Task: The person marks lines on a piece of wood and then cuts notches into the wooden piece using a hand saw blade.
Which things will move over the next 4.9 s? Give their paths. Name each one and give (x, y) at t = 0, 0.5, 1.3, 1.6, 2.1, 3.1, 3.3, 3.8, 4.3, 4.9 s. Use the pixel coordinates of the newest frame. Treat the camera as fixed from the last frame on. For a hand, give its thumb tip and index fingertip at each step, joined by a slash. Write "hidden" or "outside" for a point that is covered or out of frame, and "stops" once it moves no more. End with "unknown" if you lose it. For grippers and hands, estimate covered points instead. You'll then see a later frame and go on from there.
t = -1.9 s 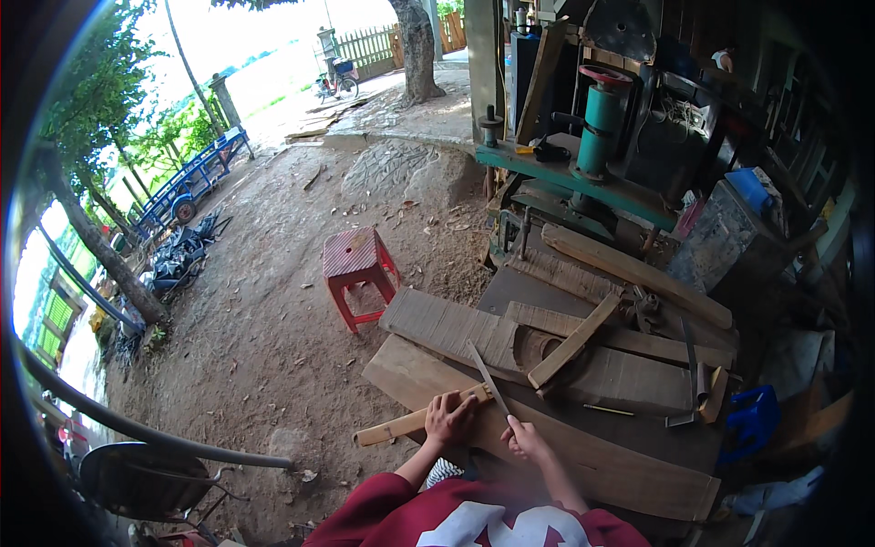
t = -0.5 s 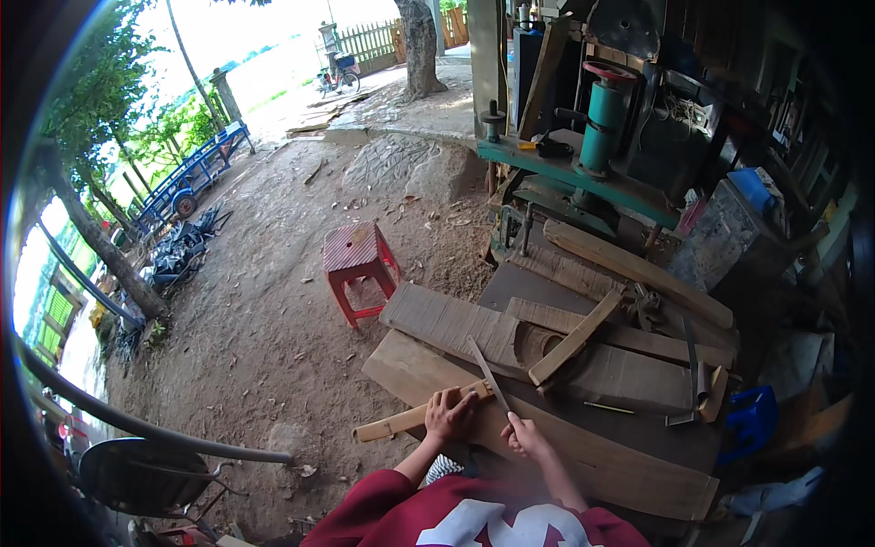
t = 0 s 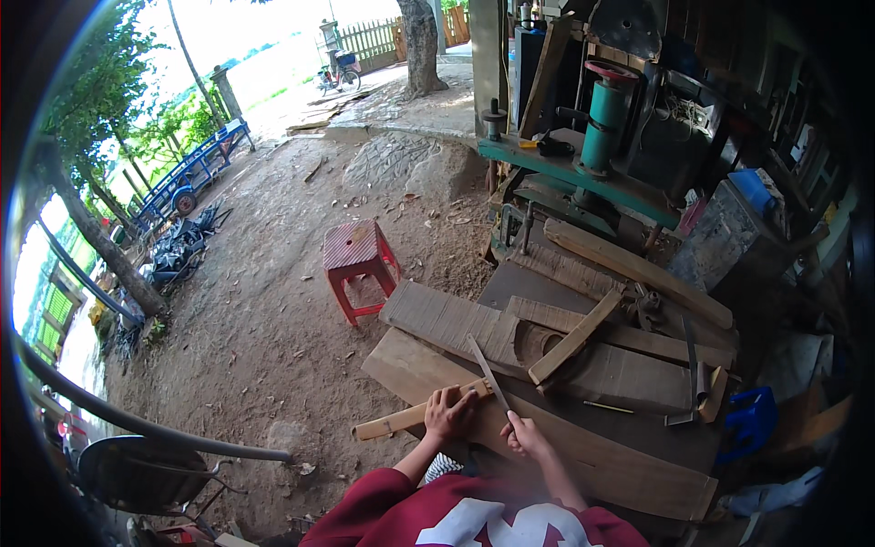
long thin metal blade with handle: (492, 380) (492, 380) (493, 380) (493, 380) (493, 379) (470, 377) (472, 374) (468, 370) (470, 375) (473, 376)

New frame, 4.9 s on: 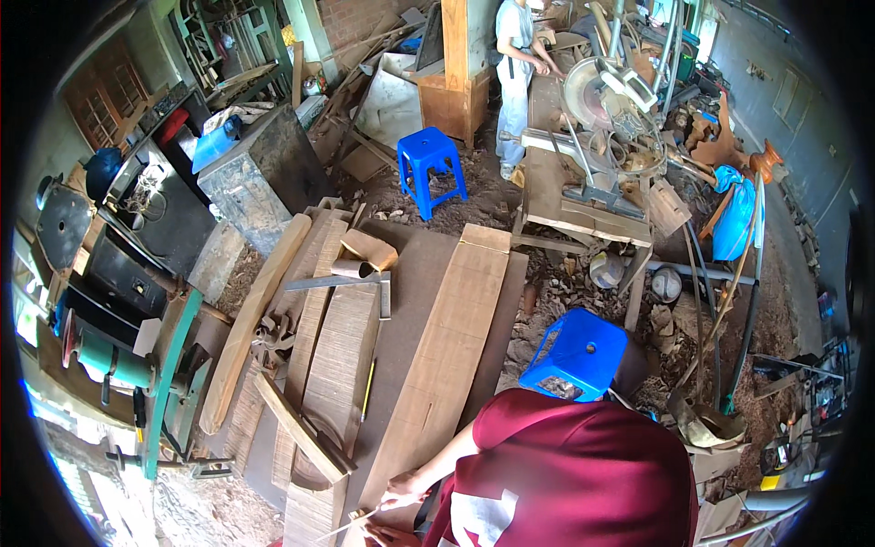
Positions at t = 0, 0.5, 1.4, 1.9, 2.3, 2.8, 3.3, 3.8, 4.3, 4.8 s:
long thin metal blade with handle: (355, 521) (374, 511) (363, 505) (365, 508) (395, 485) (404, 475) (383, 475) (391, 481) stops
right hand: (366, 484)/(384, 485) (388, 504)/(401, 503) (389, 493)/(403, 483) (391, 497)/(411, 485) (420, 469)/(440, 455) (432, 453)/(452, 441) (412, 463)/(430, 453) (420, 466)/(436, 458) (425, 462)/(442, 457) (422, 465)/(434, 460)

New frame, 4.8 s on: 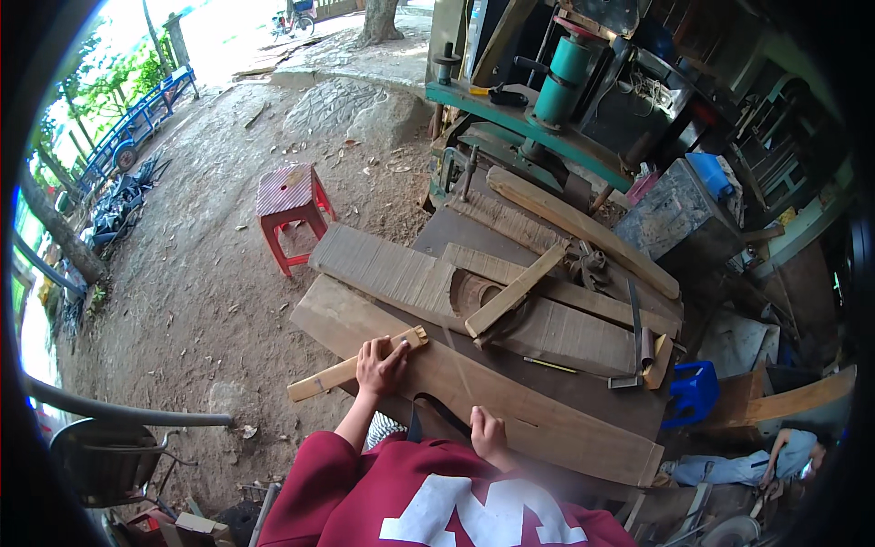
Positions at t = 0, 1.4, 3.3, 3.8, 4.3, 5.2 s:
narrow light wooden strip: (354, 366) (354, 364) hidden (347, 362) (360, 356) (398, 342)
long thin metal blade with handle: (461, 376) (442, 373) stops

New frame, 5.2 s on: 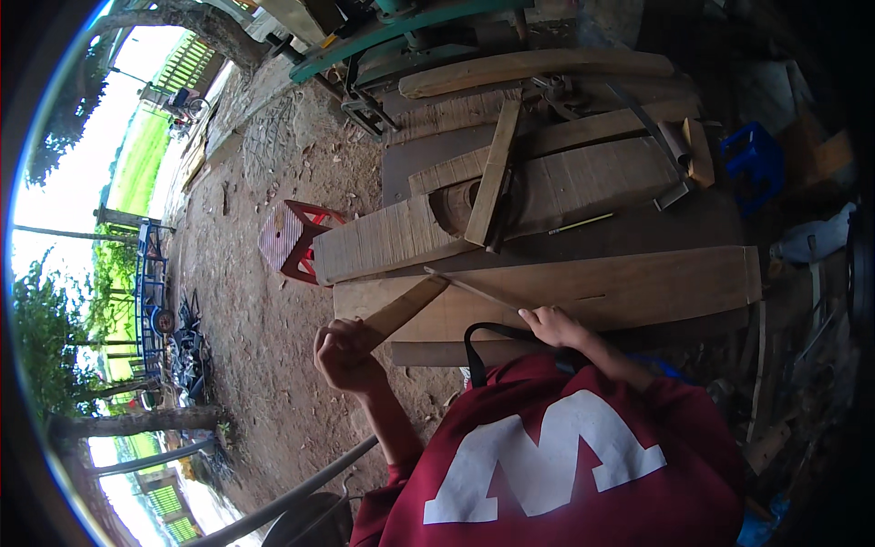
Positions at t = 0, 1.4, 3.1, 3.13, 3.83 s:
narrow light wooden strip: (391, 316) (417, 373) (442, 355) (446, 355) (439, 369)
long thin metal blade with handle: (481, 293) (388, 372) (406, 335) (409, 332) (386, 339)
left hand: (313, 351)/(340, 351) (383, 451)/(404, 433) (489, 371)/(504, 358) (493, 368)/(507, 356) (450, 371)/(460, 362)
right hand: (520, 311)/(534, 326) (454, 379)/(480, 374) (444, 349)/(454, 354) (447, 348)/(457, 353) (433, 347)/(453, 361)

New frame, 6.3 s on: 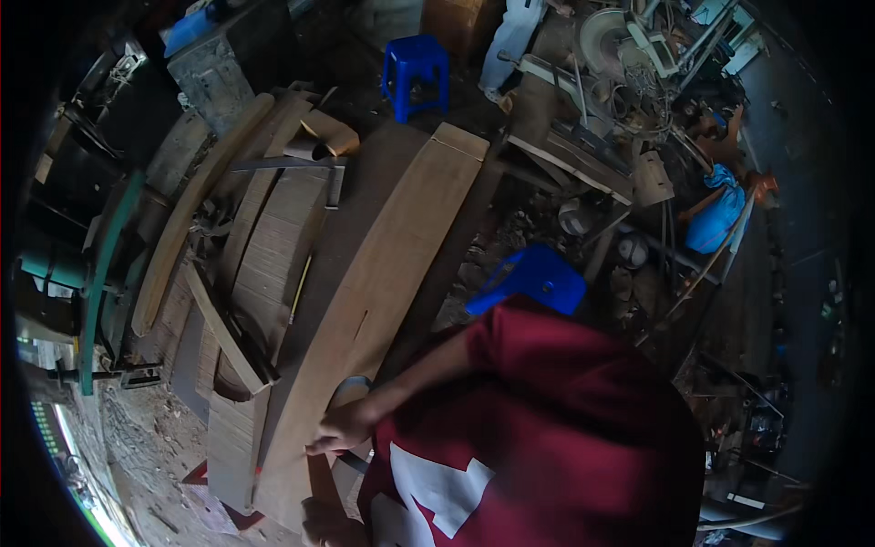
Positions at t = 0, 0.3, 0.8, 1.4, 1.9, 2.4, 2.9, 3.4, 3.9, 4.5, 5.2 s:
narrow light wooden strip: (323, 490) (321, 487) (309, 497) (298, 489) (331, 496) (328, 504) (318, 497) (314, 493) (313, 491) (317, 496) (300, 491)
long thin metal blade with handle: (290, 461) (546, 71) (269, 197) (294, 489) (332, 512) (330, 479) (331, 519) (326, 520) (320, 531) (314, 485) (256, 398)
left hand: (347, 540)/(346, 527) (339, 532)/(340, 530) outside/(295, 544) outside/(273, 534) outside outside/(368, 546) outside/(372, 540) outside/(370, 540) outside/(367, 537) outside/(358, 533) (331, 546)/(342, 514)
right hand: (304, 447)/(335, 450) (529, 92)/(512, 109) (323, 241)/(321, 301) (338, 478)/(359, 469) (363, 464)/(382, 444) (347, 458)/(368, 438) (355, 476)/(374, 448) (356, 485)/(370, 454) (359, 497)/(367, 463) (345, 467)/(362, 437) (288, 383)/(274, 376)

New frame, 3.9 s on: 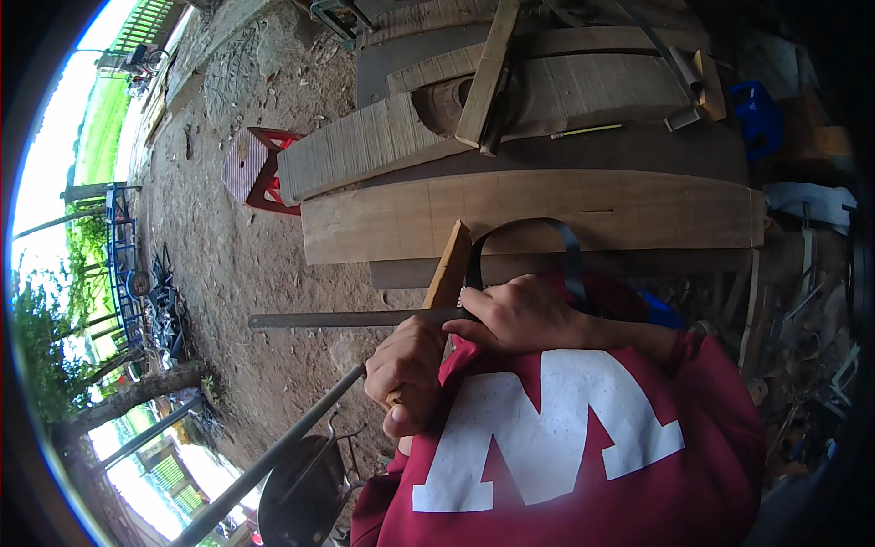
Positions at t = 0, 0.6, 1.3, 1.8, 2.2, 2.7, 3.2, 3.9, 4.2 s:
narrow light wooden strip: (442, 293) (440, 302) (442, 285) (439, 271) (399, 291) (330, 291) (265, 241) (311, 264) (310, 265)
long thin metal blade with handle: (366, 319) (410, 273) (435, 148) (428, 135) (427, 164) (453, 147) (448, 156) (427, 182) (443, 194)
left hand: (395, 417)/(425, 380) (401, 408)/(426, 371) (410, 373)/(437, 340) (450, 347)/(458, 326) (375, 364)/(408, 345) (311, 292)/(352, 301) (253, 264)/(285, 264) (327, 338)/(338, 317) (327, 343)/(338, 322)
right hand: (452, 334)/(487, 312) (467, 295)/(502, 285) (480, 172)/(473, 153) (468, 175)/(465, 157) (480, 189)/(474, 171) (487, 196)/(483, 172) (482, 211)/(478, 190) (468, 226)/(462, 207) (486, 234)/(480, 216)

